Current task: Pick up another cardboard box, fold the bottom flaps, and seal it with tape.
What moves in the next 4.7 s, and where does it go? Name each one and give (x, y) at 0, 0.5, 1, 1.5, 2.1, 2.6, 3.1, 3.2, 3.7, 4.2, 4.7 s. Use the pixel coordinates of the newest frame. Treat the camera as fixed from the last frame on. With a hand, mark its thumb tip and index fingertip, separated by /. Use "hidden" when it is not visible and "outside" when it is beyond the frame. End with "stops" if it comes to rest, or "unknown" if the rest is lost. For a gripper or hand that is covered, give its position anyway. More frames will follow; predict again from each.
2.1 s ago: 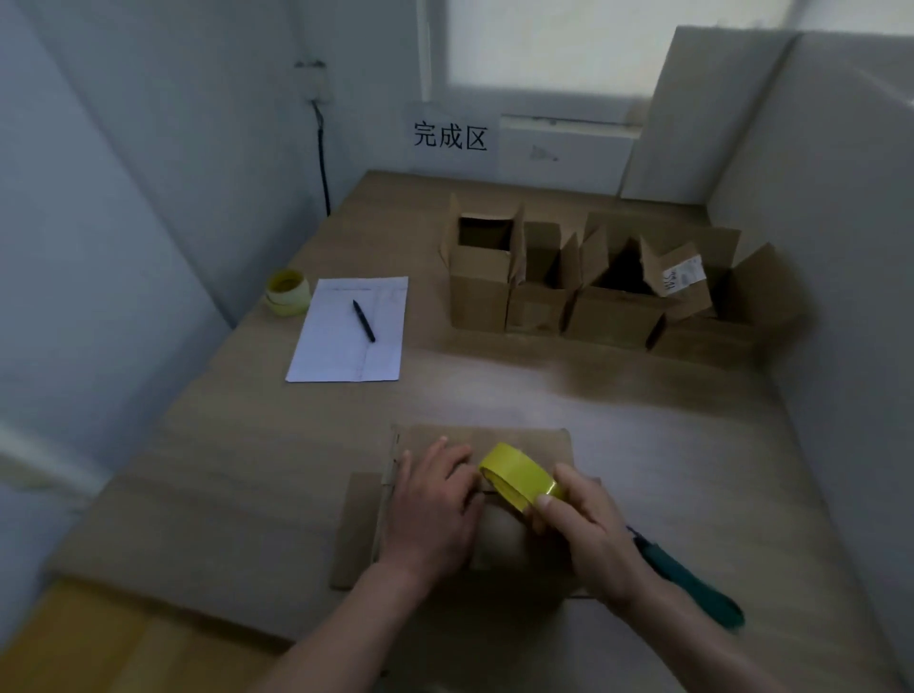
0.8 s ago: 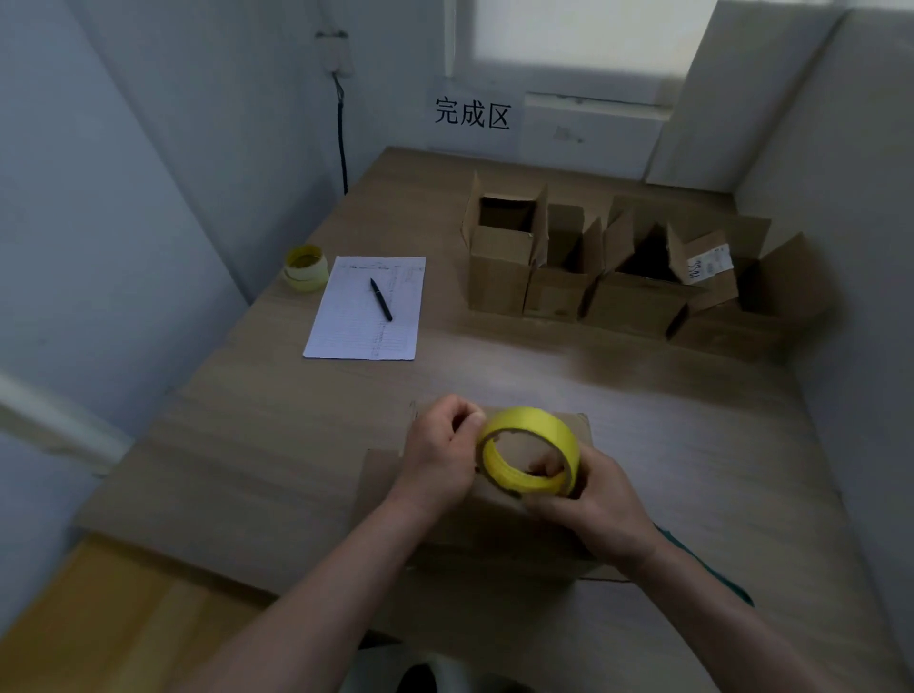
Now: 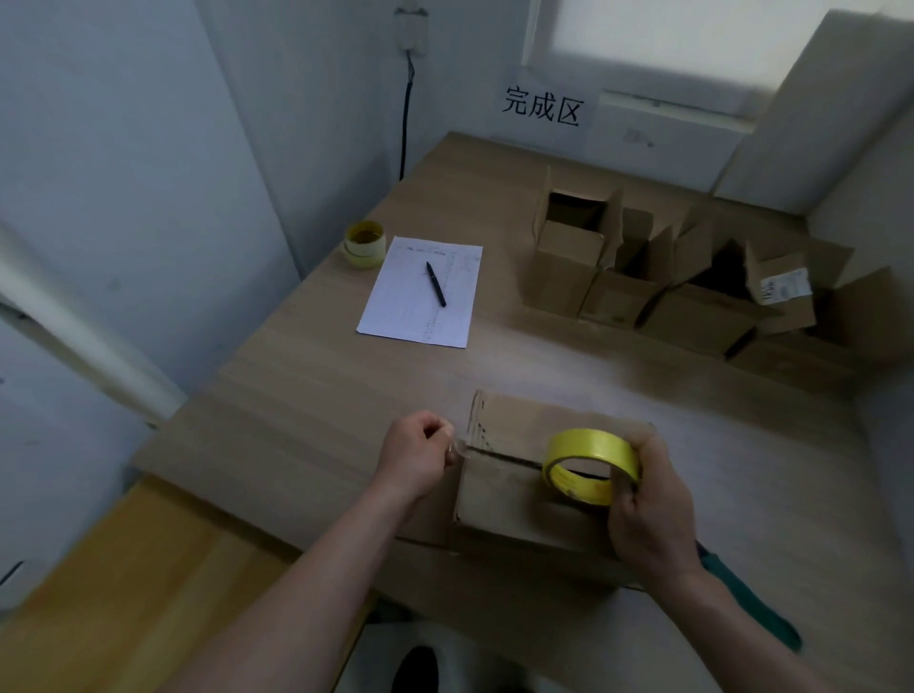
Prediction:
brown cardboard box: (531, 493) (531, 493) (560, 490) (561, 487) (561, 465) (570, 444) (570, 411) (565, 412) (568, 416) stops
yellow tape roll: (588, 466) (585, 468) (664, 465) (692, 511) (671, 564) (632, 570) (566, 521) (563, 521) (547, 565) (533, 557) (541, 550)
green utility knife: (745, 594) (745, 594) (745, 594) (745, 594) (745, 594) (745, 594) (745, 594) (745, 594) (740, 594) (736, 594) (623, 531)
left hand: (445, 434)/(454, 442) (444, 425)/(434, 405) (488, 419)/(502, 399) (492, 422)/(501, 400) (527, 378)/(524, 345) (604, 448)/(607, 396) (564, 486)/(539, 474) (579, 530)/(549, 499) (549, 524)/(556, 539) (540, 506)/(536, 510) (543, 508)/(545, 525)
right hand: (617, 469)/(617, 453) (612, 471)/(613, 463) (671, 420)/(669, 448) (657, 471)/(681, 482) (626, 494)/(628, 425) (617, 491)/(648, 440) (565, 463)/(622, 441) (563, 463)/(609, 415) (564, 460)/(597, 405) (744, 621)/(736, 587) (622, 550)/(613, 514)

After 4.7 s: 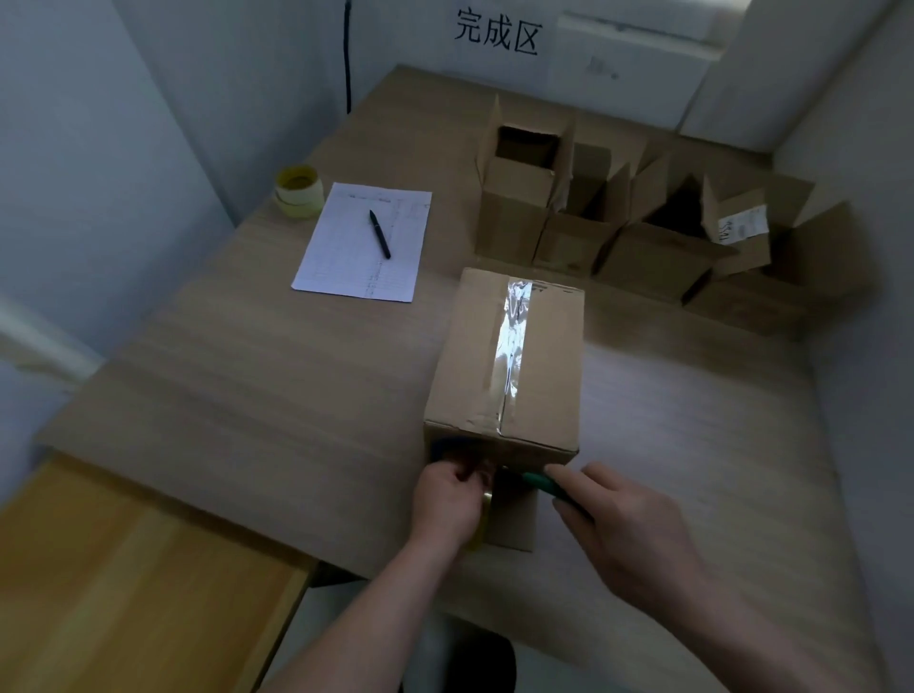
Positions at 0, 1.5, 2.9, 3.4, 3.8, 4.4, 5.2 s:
brown cardboard box: (507, 372) (507, 372) (507, 372) (515, 361) (530, 356) (511, 351) (503, 349)
yellow tape roll: (481, 507) (529, 561) (613, 456) (589, 462) (578, 464) (611, 466) (637, 446)
green utility knife: (550, 486) (693, 560) stops
left hand: (485, 465)/(485, 482) (505, 516)/(461, 440) (426, 392)/(419, 422) (500, 419)/(494, 368) (492, 404)/(504, 352) (599, 434)/(628, 372) (618, 429)/(628, 415)
right hand: (557, 504)/(549, 468) (518, 505)/(519, 515) (583, 435)/(603, 407) (570, 449)/(572, 382) (553, 447)/(566, 385) (623, 465)/(618, 427) (617, 440)/(641, 386)

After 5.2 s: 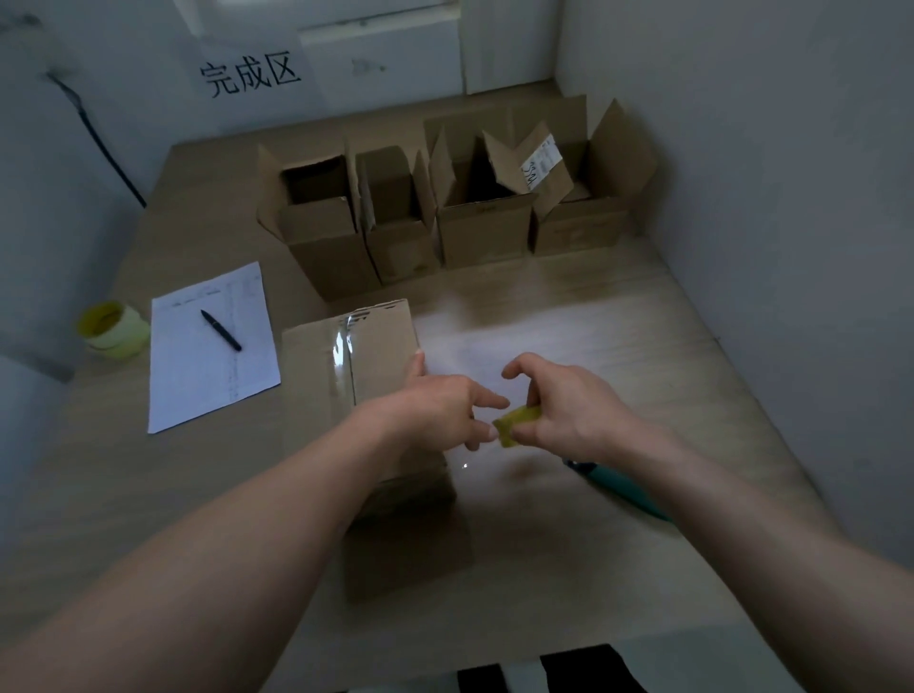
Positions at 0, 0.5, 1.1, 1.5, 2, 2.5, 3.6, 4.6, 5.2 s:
brown cardboard box: (360, 400) (353, 405) (352, 404) (351, 404) (353, 404) (352, 406) (347, 456) (324, 440) (245, 469)
yellow tape roll: (521, 424) (510, 412) (524, 403) (522, 398) (524, 405) (502, 425) (501, 390) (505, 411) (446, 451)
green utility knife: (621, 489) (621, 489) (548, 538) (480, 513) (579, 510) stops
left hand: (499, 417)/(508, 394) (489, 414)/(494, 417) (487, 414)/(498, 413) (490, 411)/(499, 412) (491, 411)/(501, 414) (485, 414)/(492, 399) (436, 554)/(414, 453) (446, 457)/(382, 427) (284, 563)/(279, 515)
right hand: (501, 429)/(501, 366) (519, 402)/(531, 340) (551, 560)/(539, 515) (486, 526)/(481, 495) (532, 430)/(562, 369) (488, 428)/(476, 404) (499, 344)/(502, 367) (508, 367)/(514, 392) (430, 422)/(444, 439)

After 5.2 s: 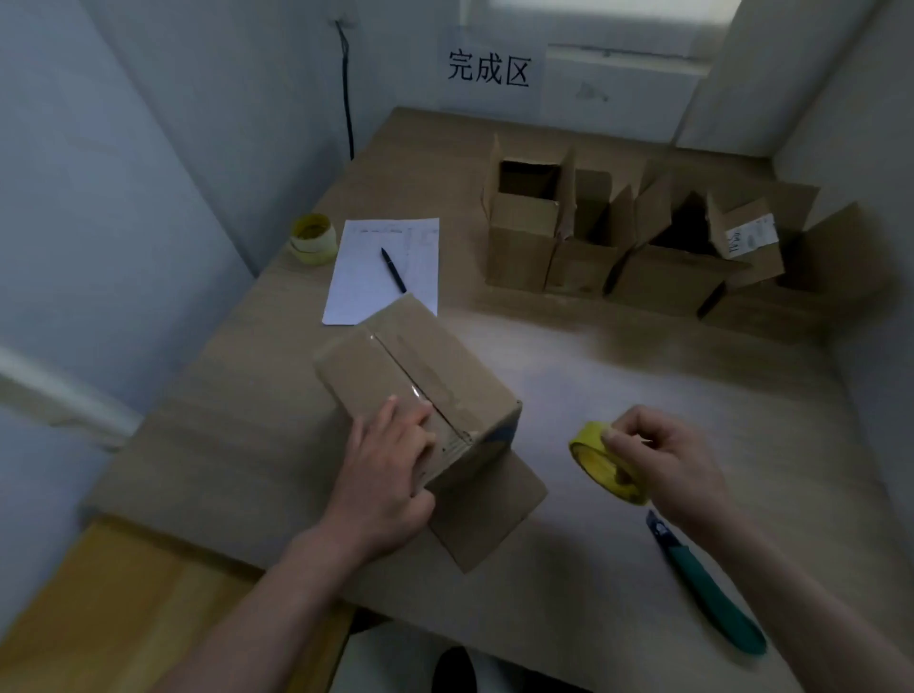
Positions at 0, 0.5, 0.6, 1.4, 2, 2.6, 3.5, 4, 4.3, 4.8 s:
brown cardboard box: (418, 397) (405, 388) (405, 388) (405, 388) (405, 388) (408, 381) (424, 388) (435, 407) stops
yellow tape roll: (610, 463) (472, 543) (467, 544) (517, 493) (522, 394) (523, 413) (525, 440) (540, 468) (532, 455) (540, 463)
left hand: (424, 489)/(429, 448) (433, 515)/(442, 493) (436, 526)/(441, 513) (389, 500)/(389, 522) (366, 477)/(373, 504) (429, 447)/(420, 411) (492, 444)/(492, 375) (486, 471)/(461, 385) (373, 431)/(361, 408) (522, 481)/(546, 391)
right hand: (603, 431)/(613, 452) (441, 508)/(445, 525) (437, 519)/(440, 532) (511, 471)/(480, 439) (495, 404)/(483, 363) (494, 412)/(469, 379) (506, 456)/(500, 396) (512, 470)/(505, 413) (510, 457)/(494, 417) (535, 467)/(506, 427)

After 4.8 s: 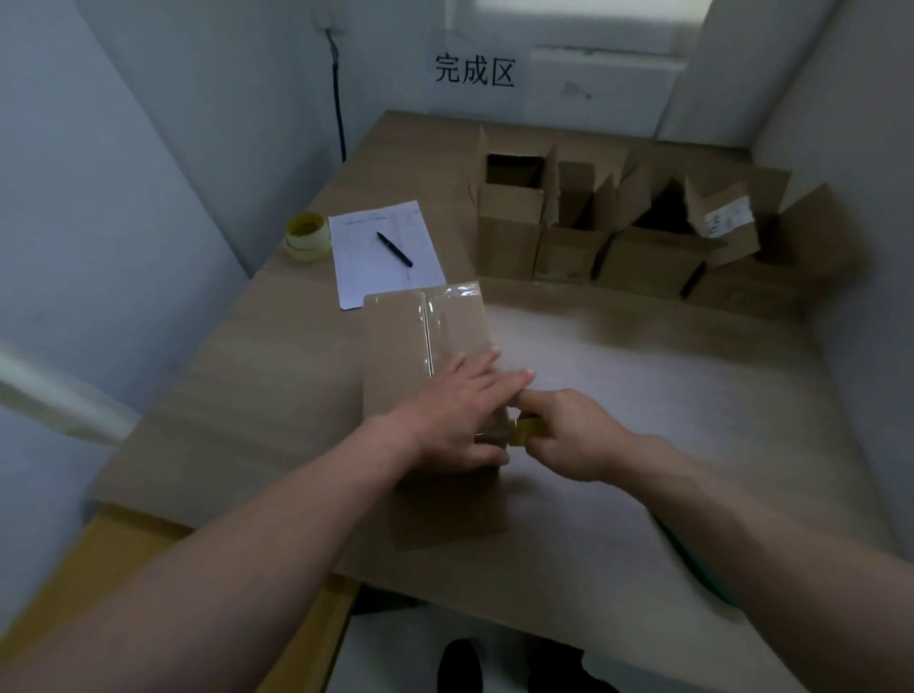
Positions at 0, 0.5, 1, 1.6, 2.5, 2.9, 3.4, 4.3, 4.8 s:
brown cardboard box: (431, 383) (429, 397) (426, 403) (423, 405) (426, 405) (424, 402) (429, 399) (422, 407) (423, 410)
yellow tape roll: (528, 430) (551, 426) (574, 410) (579, 403) (580, 408) (550, 415) (543, 433) (658, 343) (614, 433)
green utility knife: (693, 560) (693, 560) (693, 560) (599, 503) (661, 511) stops
left hand: (511, 446)/(531, 361) (551, 443)/(553, 377) (551, 418)/(563, 411) (555, 416)/(563, 408) (555, 414)/(565, 407) (556, 406)/(557, 402) (545, 431)/(535, 387) (538, 434)/(552, 365) (515, 406)/(539, 379)
right hand: (524, 434)/(494, 398) (546, 435)/(563, 408) (654, 461)/(684, 437) (596, 522)/(585, 487) (621, 429)/(647, 384) (542, 423)/(535, 391) (534, 424)/(529, 422) (628, 369)/(626, 368) (612, 400)/(624, 418)

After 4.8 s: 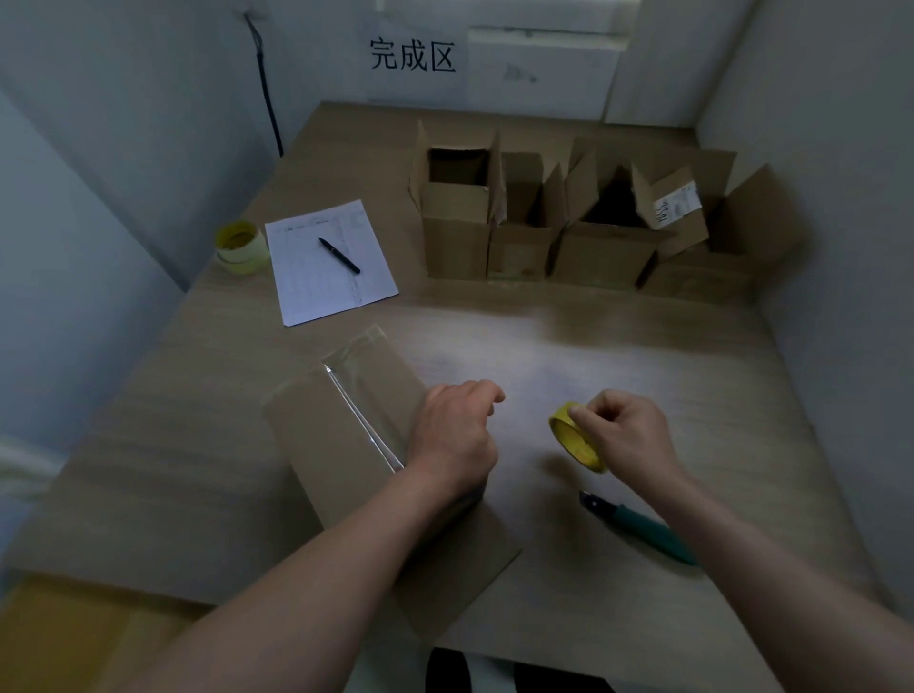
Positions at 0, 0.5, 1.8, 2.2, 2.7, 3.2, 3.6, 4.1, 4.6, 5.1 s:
brown cardboard box: (371, 443) (368, 440) (383, 433) (389, 423) (389, 425) (390, 434) (395, 425) (394, 396) (464, 393) (582, 296)
yellow tape roll: (578, 436) (633, 428) hidden (648, 473) stops
left hand: (470, 429)/(495, 396) (476, 430)/(498, 408) (382, 479)/(342, 443) (380, 476)/(346, 456) (383, 477)/(341, 442) (398, 418)/(352, 358) (361, 367)/(316, 341) (332, 435)/(335, 392) (411, 368)/(417, 385) (603, 361)/(511, 244)
right hand: (572, 410)/(585, 429) (621, 426)/(629, 387) (298, 420)/(281, 378) (303, 336)/(318, 339) (417, 396)/(436, 345) (431, 442)/(447, 387) (429, 432)/(445, 380) (488, 345)/(443, 383) (508, 372)/(509, 380) (579, 313)/(639, 245)

